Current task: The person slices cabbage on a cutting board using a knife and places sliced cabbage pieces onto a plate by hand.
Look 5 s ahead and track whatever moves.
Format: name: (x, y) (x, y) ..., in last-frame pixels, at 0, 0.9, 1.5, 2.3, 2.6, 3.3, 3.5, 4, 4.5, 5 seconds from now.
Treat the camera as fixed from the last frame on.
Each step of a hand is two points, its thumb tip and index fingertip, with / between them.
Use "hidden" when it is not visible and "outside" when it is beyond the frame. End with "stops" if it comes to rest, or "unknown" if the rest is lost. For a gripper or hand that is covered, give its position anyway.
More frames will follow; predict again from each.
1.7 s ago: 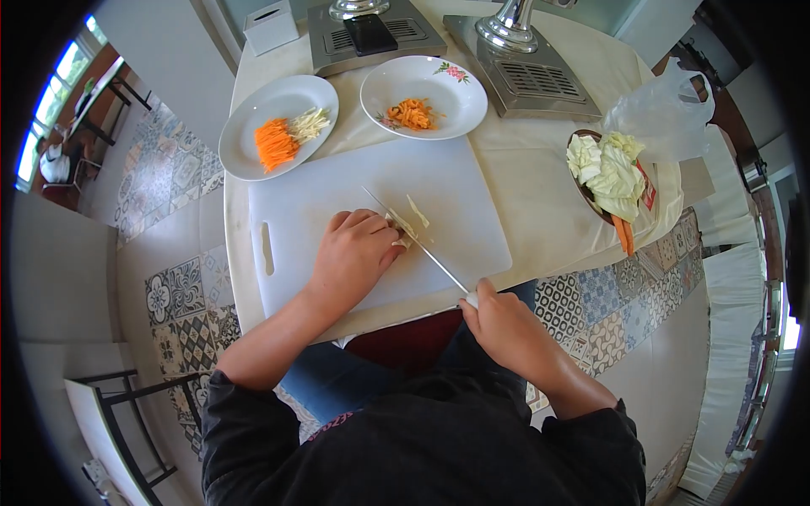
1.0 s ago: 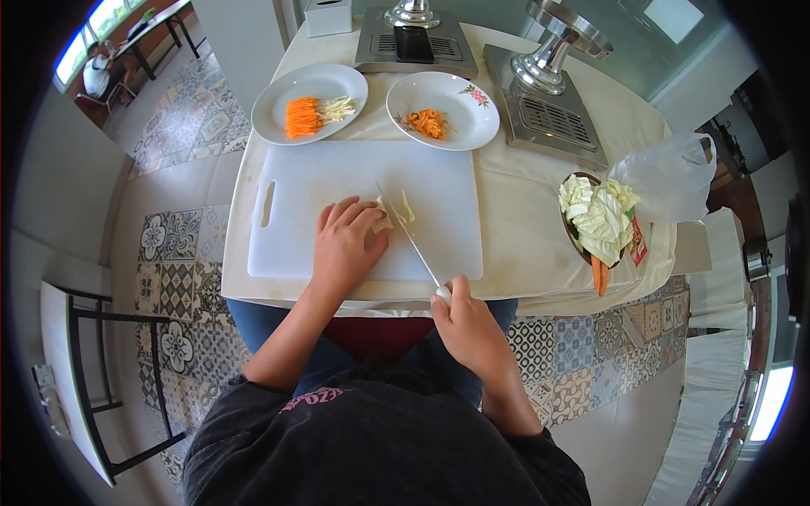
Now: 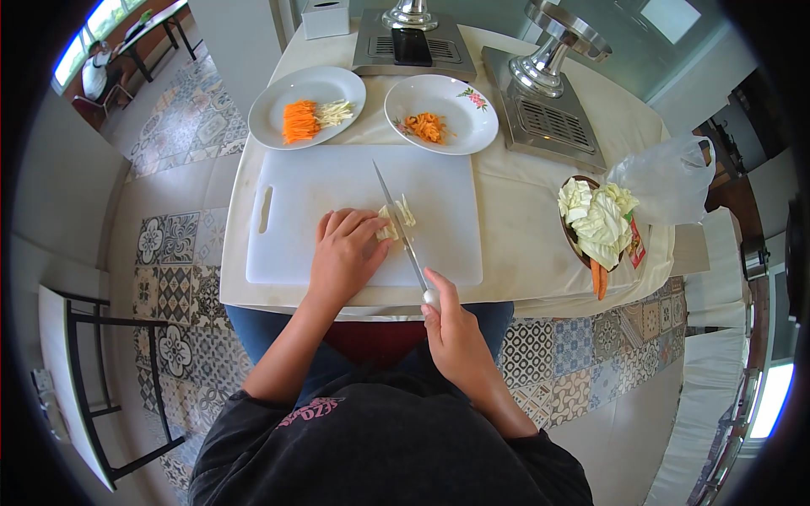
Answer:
white-handled kitchen knife: (410, 253) (407, 258) (407, 260) (416, 276) (418, 276) (431, 272) (428, 273) (431, 270) (409, 268) (409, 273)
left hand: (385, 242)/(384, 223) (385, 241)/(380, 219) (385, 243)/(381, 219) (384, 241)/(378, 218) (384, 241)/(379, 218) (390, 232)/(397, 214) (391, 229)/(399, 209) (368, 239)/(371, 218) (378, 242)/(377, 223) (379, 240)/(375, 223)
right hand: (424, 308)/(432, 271) (419, 304)/(434, 307) (420, 306)/(437, 310) (426, 327)/(445, 330) (431, 325)/(450, 329) (439, 317)/(460, 316) (439, 319)/(459, 319) (443, 316)/(456, 325) (419, 312)/(436, 324) (418, 318)/(434, 329)

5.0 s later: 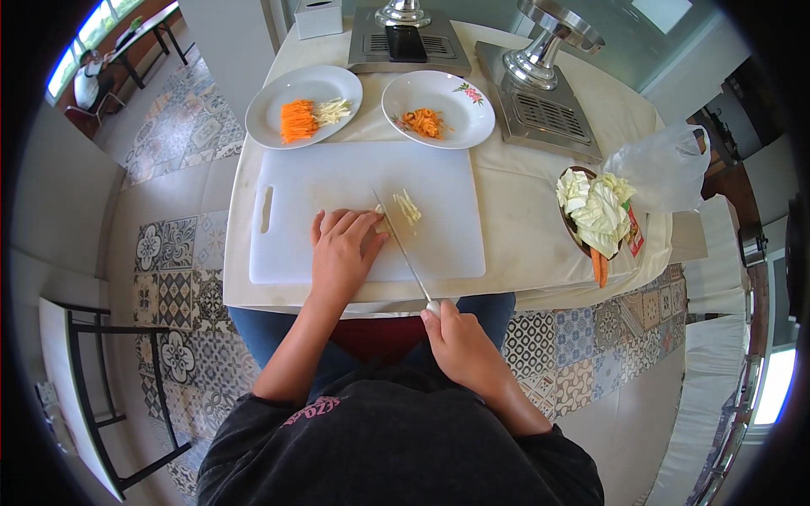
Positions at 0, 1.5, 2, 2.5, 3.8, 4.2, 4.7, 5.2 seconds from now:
white-handled kitchen knife: (413, 267) (412, 267) (409, 261) (405, 253) (427, 258) (425, 256) (407, 267) (407, 278)
right hand: (424, 311)/(439, 322) (418, 308)/(436, 320) (416, 300)/(434, 312) (415, 296)/(433, 304) (440, 308)/(459, 316) (431, 301)/(447, 314) (415, 300)/(411, 317) (413, 289)/(407, 321)

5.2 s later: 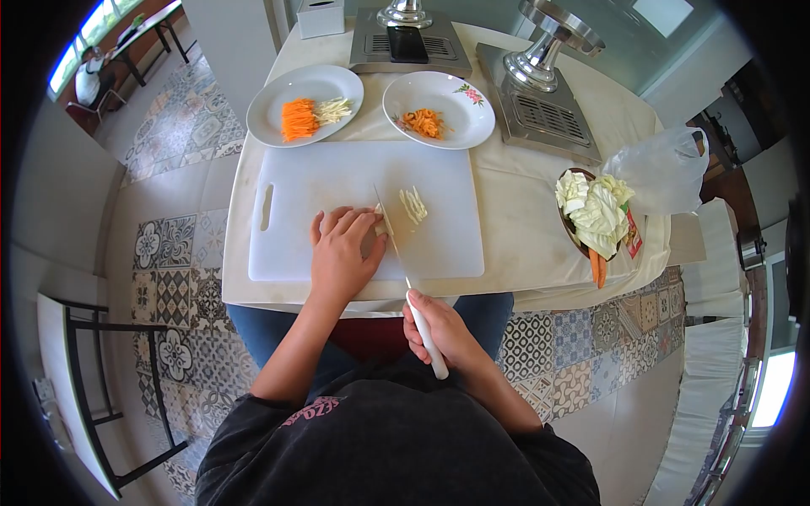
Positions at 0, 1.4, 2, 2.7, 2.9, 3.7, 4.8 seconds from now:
white-handled kitchen knife: (406, 277) (401, 259) (419, 295) (407, 274) (421, 270) (417, 262) (432, 246)
left hand: (377, 238)/(376, 219) (379, 237)/(376, 219) (381, 236)/(378, 218) (378, 234)/(374, 214) (377, 234)/(375, 213) (388, 228)/(393, 205) (377, 236)/(377, 217)
right hand: (412, 288)/(405, 320) (413, 275)/(404, 305) (436, 317)/(428, 348) (416, 289)/(413, 317) (426, 287)/(423, 314) (409, 301)/(420, 306) (435, 297)/(443, 291)

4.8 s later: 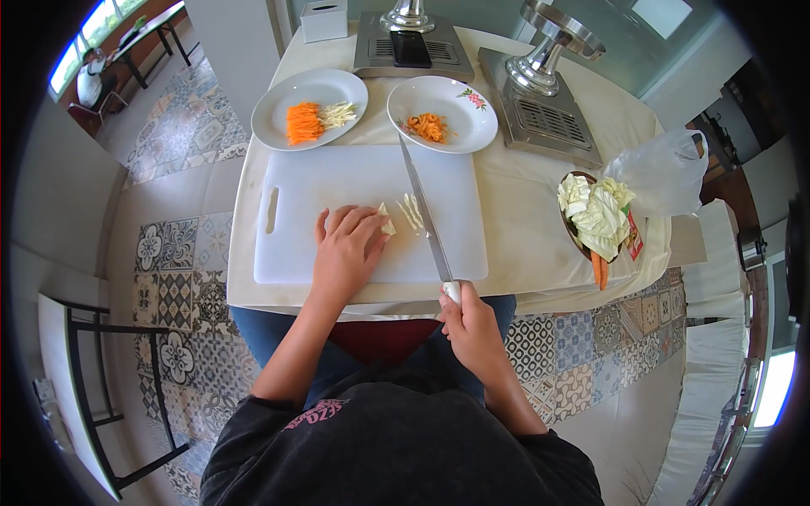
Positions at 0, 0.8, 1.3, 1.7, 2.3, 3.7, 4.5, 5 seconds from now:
white-handled kitchen knife: (437, 249) (427, 260) (425, 254) (423, 255) (433, 266) (440, 286) (448, 285) (438, 278)
right hand: (440, 299)/(448, 294) (448, 309)/(449, 263) (452, 305)/(448, 259) (452, 313)/(444, 265) (475, 331)/(455, 276) (482, 352)/(456, 302) (471, 342)/(467, 294) (464, 333)/(454, 285)

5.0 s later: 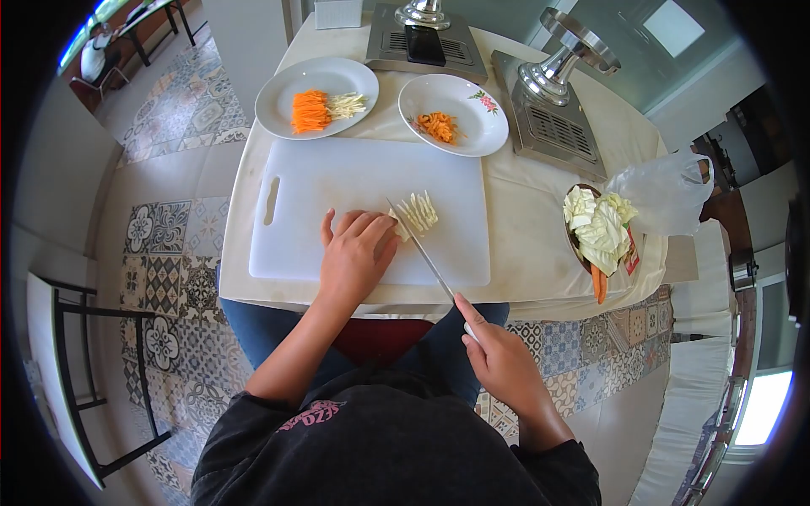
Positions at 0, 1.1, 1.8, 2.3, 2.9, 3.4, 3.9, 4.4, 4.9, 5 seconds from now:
white-handled kitchen knife: (443, 283) (433, 269) (430, 266) (432, 270) (433, 272) (444, 292) (451, 280) (446, 274) (435, 280) (436, 283)
right hand: (465, 340)/(459, 292) (461, 329)/(454, 279) (457, 324)/(445, 274) (462, 331)/(452, 280) (457, 334)/(447, 283) (467, 352)/(462, 306) (473, 332)/(468, 287) (472, 332)/(467, 285) (458, 337)/(453, 285) (457, 341)/(452, 291)

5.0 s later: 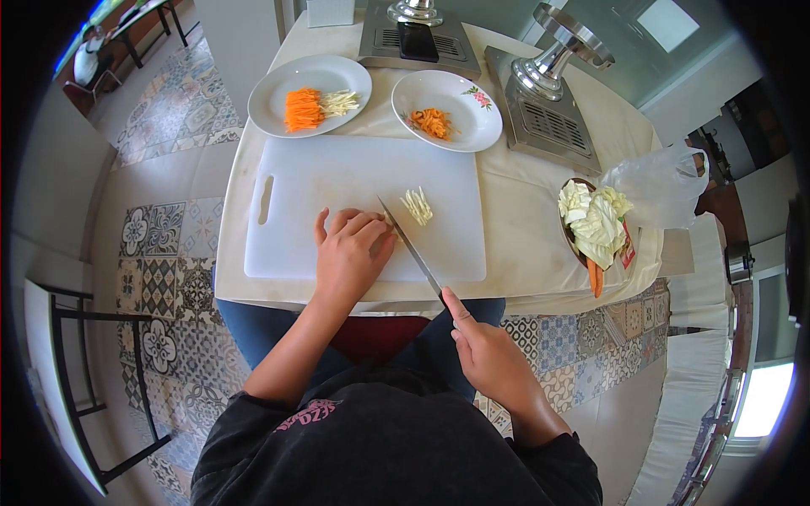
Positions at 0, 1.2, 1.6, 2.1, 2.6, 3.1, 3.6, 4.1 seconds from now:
white-handled kitchen knife: (432, 280) (434, 285) (418, 258) (428, 276) (443, 300) (428, 273) (435, 268) (442, 258)
right hand: (454, 337)/(448, 287) (460, 350)/(455, 297) (436, 310)/(429, 260) (446, 334)/(442, 283) (472, 372)/(467, 321) (445, 329)/(441, 278) (455, 324)/(451, 275) (460, 320)/(462, 268)

